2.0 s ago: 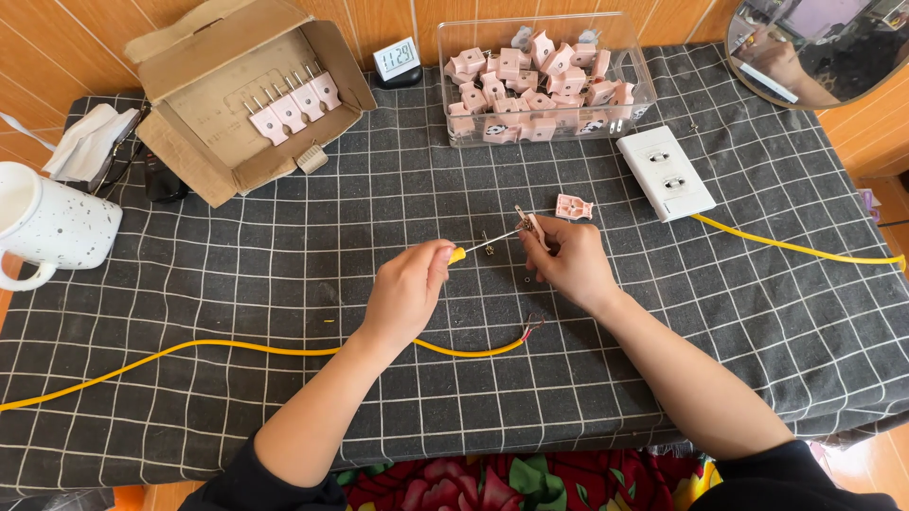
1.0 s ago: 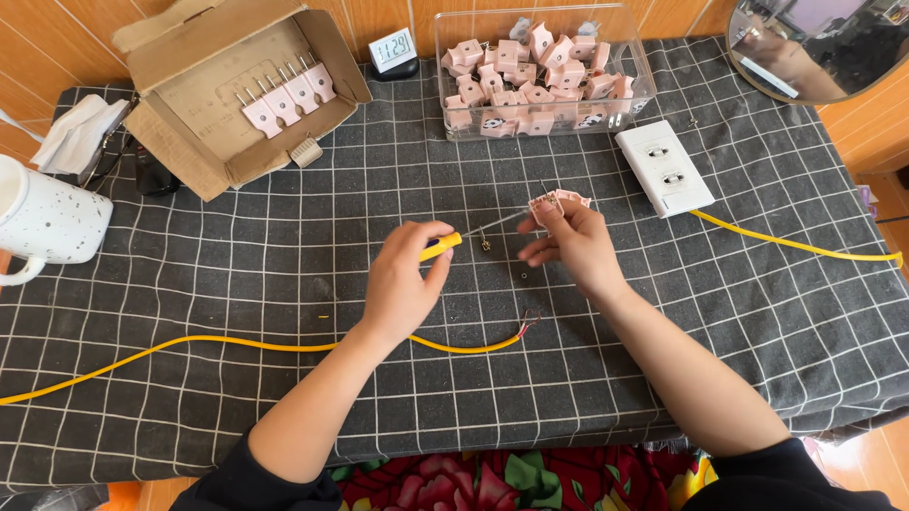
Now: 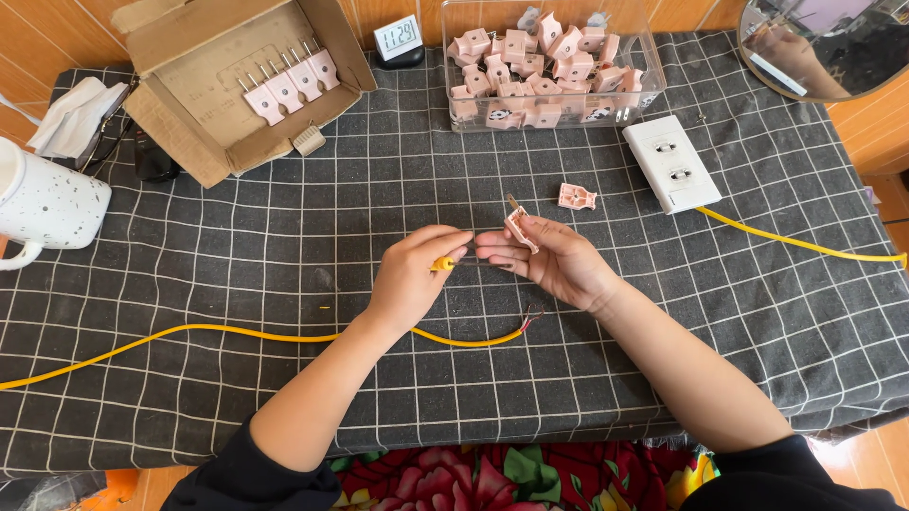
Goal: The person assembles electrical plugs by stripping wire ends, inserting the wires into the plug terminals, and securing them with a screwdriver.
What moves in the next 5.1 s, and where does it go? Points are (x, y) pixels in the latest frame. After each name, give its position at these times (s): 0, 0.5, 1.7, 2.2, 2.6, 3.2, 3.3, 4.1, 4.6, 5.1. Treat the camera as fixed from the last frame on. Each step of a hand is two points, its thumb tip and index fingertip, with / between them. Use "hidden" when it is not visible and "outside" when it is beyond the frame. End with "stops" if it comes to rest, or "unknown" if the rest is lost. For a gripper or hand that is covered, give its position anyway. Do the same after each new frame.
yellow-handled screwdriver: (446, 264) (465, 284) (449, 271) (449, 222) (468, 242) (463, 236) stops
pink plug body with prongs: (521, 229) (534, 212) (501, 260) (532, 218) (546, 201) (540, 208) (537, 210) (534, 211) (531, 214) (536, 208)
metal plug prong: hidden hidden (483, 249) (514, 217) (536, 195) (528, 191) (524, 193) (522, 195) (519, 198) (524, 192)
left hand: (460, 249)/(473, 233) (468, 271)/(479, 263) (472, 251)/(486, 249) (450, 238)/(442, 215) (461, 252)/(469, 234) (446, 246)/(467, 253) (460, 250)/(466, 231) (461, 245)/(471, 228) (454, 238)/(458, 217) (449, 245)/(468, 249)
right hand: (521, 216)/(501, 235) (532, 203)/(514, 219) (495, 258)/(492, 276) (525, 220)/(515, 223) (538, 209)/(533, 201) (528, 215)/(529, 203) (528, 218)/(529, 205) (526, 220)/(527, 208) (524, 222)/(527, 210) (534, 216)/(530, 209)

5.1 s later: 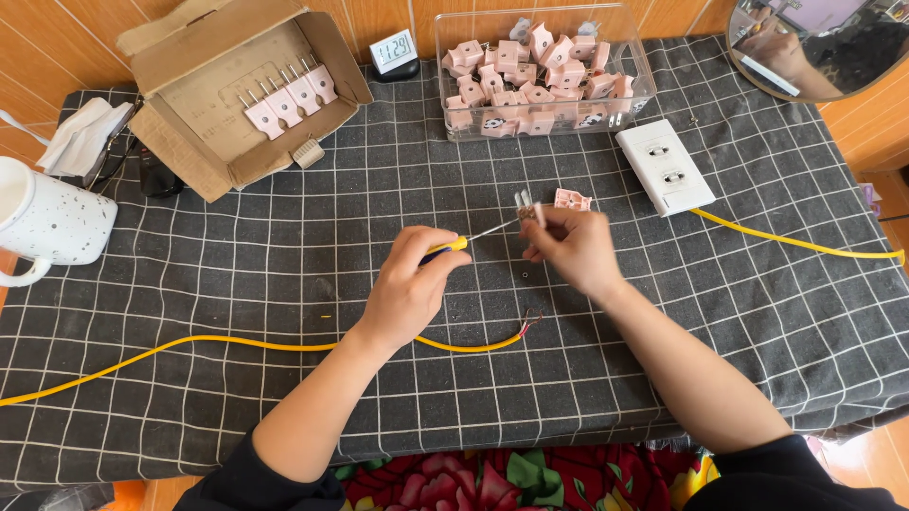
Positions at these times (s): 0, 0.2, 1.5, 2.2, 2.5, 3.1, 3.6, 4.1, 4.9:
yellow-handled screwdriver: (460, 243) (420, 234) stops
pink plug body with prongs: (531, 216) (598, 164) (504, 245) (508, 237) (506, 239) (499, 248) (495, 250) (495, 252) (526, 239)
pink plug cover: (571, 200) (571, 200) (473, 256) (480, 246) (479, 248) (482, 251) (483, 254) (485, 255) (524, 238)
metal plug prong: (518, 200) (586, 150) (487, 229) (496, 219) (493, 221) (480, 222) (477, 224) hidden hidden
left hand: (445, 255)/(464, 258) (422, 241)/(439, 232) (464, 257)/(467, 256) (462, 249)/(463, 232) (485, 270)/(470, 220) (491, 276)/(470, 230) (488, 274)/(473, 231) (490, 276)/(477, 234) (488, 276)/(495, 259)
right hand: (529, 223)/(525, 217) (591, 169)/(590, 169) (499, 242)/(480, 247) (506, 236)/(485, 241) (499, 236)/(481, 242) (508, 234)/(487, 248) (501, 237)/(479, 256) (488, 258)/(474, 247) (519, 238)/(506, 246)

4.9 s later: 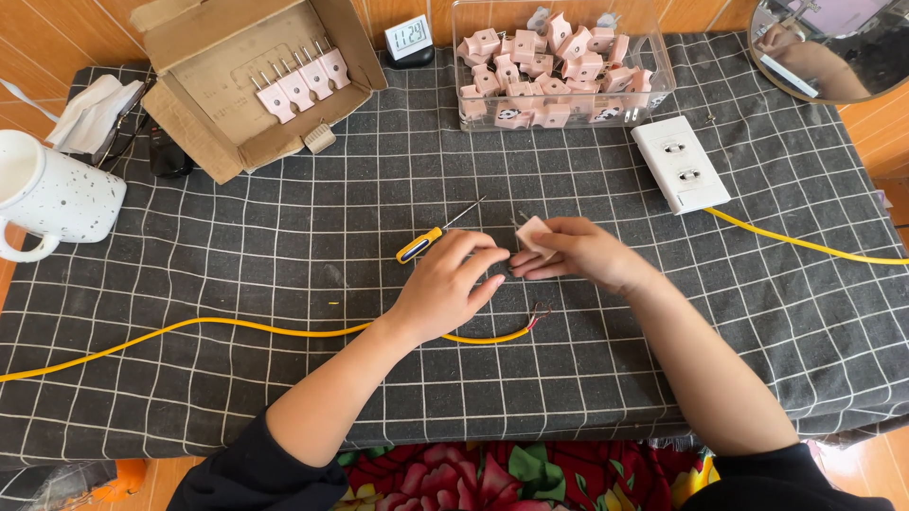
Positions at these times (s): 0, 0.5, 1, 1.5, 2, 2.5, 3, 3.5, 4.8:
yellow-handled screwdriver: (436, 233) (436, 233) (436, 233) (436, 233) (433, 235) (463, 243) (468, 242) (464, 233) (461, 236)
pink plug body with prongs: (537, 237) (541, 210) (502, 241) (499, 245) (543, 201) (542, 199) (536, 202) stops
pink plug cover: (534, 236) (540, 211) (502, 246) (499, 249) (541, 205) (540, 204) (529, 206) stops
metal plug prong: hidden hidden (492, 219) (490, 222) (541, 176) (538, 173) (531, 177) (525, 181) (523, 184)
left hand: (498, 274)/(505, 257) (484, 280)/(487, 275) (478, 250)/(485, 246) (489, 254)/(498, 247) (420, 253)/(432, 226) (460, 250)/(463, 232) (462, 250)/(474, 239) (455, 241)/(471, 240) (457, 240)/(455, 224)
right hand: (530, 235)/(516, 243) (535, 212)/(527, 208) (497, 264)/(491, 230) (494, 269)/(490, 238) (534, 216)/(533, 207) (532, 216)/(534, 207) (524, 224)/(534, 209) stops

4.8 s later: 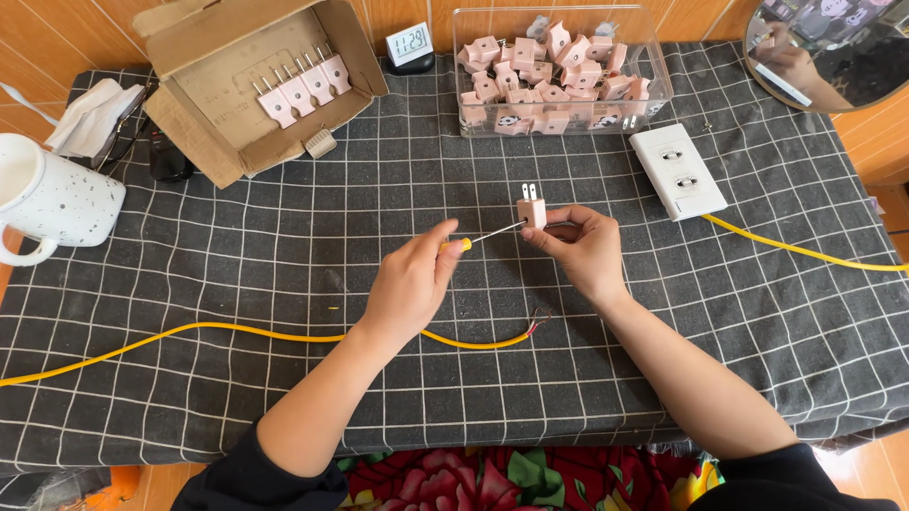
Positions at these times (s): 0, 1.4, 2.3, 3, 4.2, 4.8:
left hand: (459, 247)/(457, 231) (459, 249)/(475, 246) (459, 248)/(477, 246) (458, 250)/(474, 229) (468, 257)/(475, 239) (472, 254)/(478, 236)

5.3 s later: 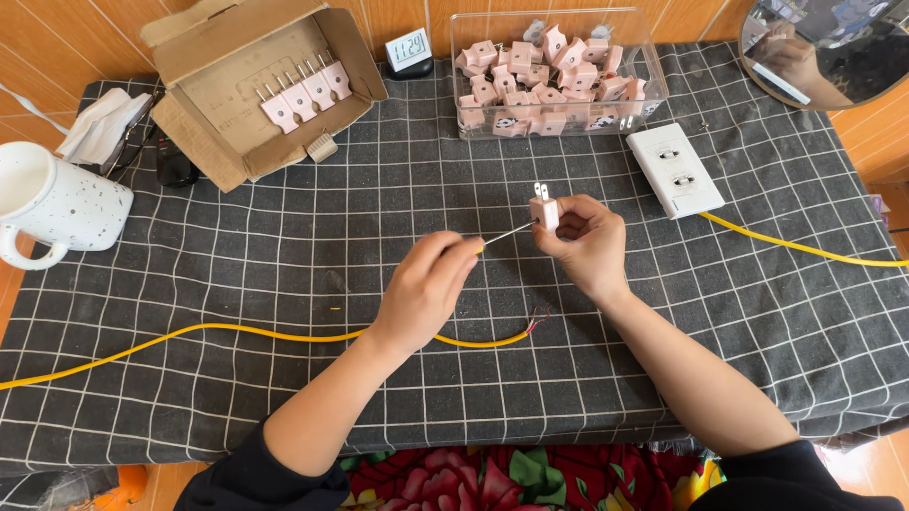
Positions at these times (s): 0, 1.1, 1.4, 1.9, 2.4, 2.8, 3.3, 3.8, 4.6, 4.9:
yellow-handled screwdriver: (477, 247) (468, 243) (468, 241) (478, 255) (464, 248) (470, 246) (469, 243) (472, 243) (461, 233) (467, 251)
pink plug body with prongs: (547, 213) (544, 210) (559, 192) (555, 199) (532, 216) (537, 213) (534, 216) (536, 215) (562, 196) (563, 205)
pink plug cover: (538, 216) (537, 214) (557, 195) (549, 203) (523, 220) (530, 217) (525, 221) (529, 219) (557, 200) (561, 209)
metal plug prong: (537, 190) (534, 188) (552, 167) (552, 172) (517, 194) (526, 193) (522, 198) (527, 196) (558, 170) (560, 179)
left hand: (469, 257)/(480, 244) (450, 251)/(474, 257) (464, 257)/(465, 235) (472, 263)/(474, 253) (458, 258)/(471, 260) (462, 253)/(472, 240) (459, 252)/(474, 251) (464, 253)/(479, 252) (444, 246)/(452, 217) (452, 250)/(458, 224)
right hand: (527, 230)/(546, 218) (529, 229)/(541, 211) (549, 203)/(554, 190) (543, 215)/(546, 196) (521, 235)/(540, 218) (522, 236)/(539, 223) (519, 239)/(537, 227) (522, 237)/(541, 227) (545, 213)/(551, 197) (551, 224)/(550, 203)

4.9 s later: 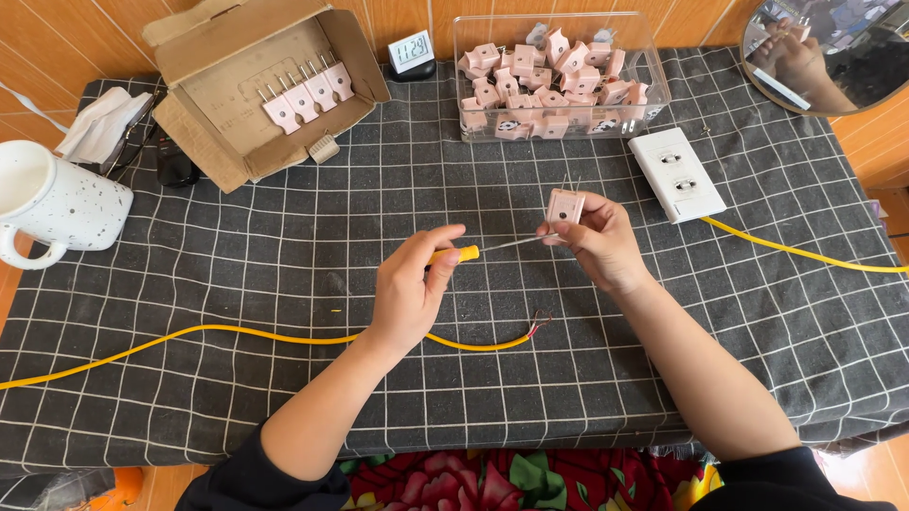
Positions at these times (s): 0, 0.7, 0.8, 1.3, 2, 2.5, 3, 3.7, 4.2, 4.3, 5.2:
pink plug cover: (564, 212) (552, 220) (547, 220) (559, 218) (545, 219) stops
metal plug prong: (564, 182) (554, 192) stops
left hand: (455, 251)/(462, 225) (465, 260)/(476, 266) (457, 254)/(464, 280) (475, 270)/(479, 254) (474, 262)/(480, 241) (473, 255)/(479, 235) (472, 249)/(478, 233) (468, 247)/(469, 217) (466, 252)/(475, 220) (466, 253)/(477, 221) (474, 255)/(479, 238)
right hand: (555, 226)/(553, 205) (541, 236)/(555, 215) (538, 237)/(555, 217) (552, 229)/(546, 213) (535, 236)/(544, 213) (536, 233)/(546, 211) stops

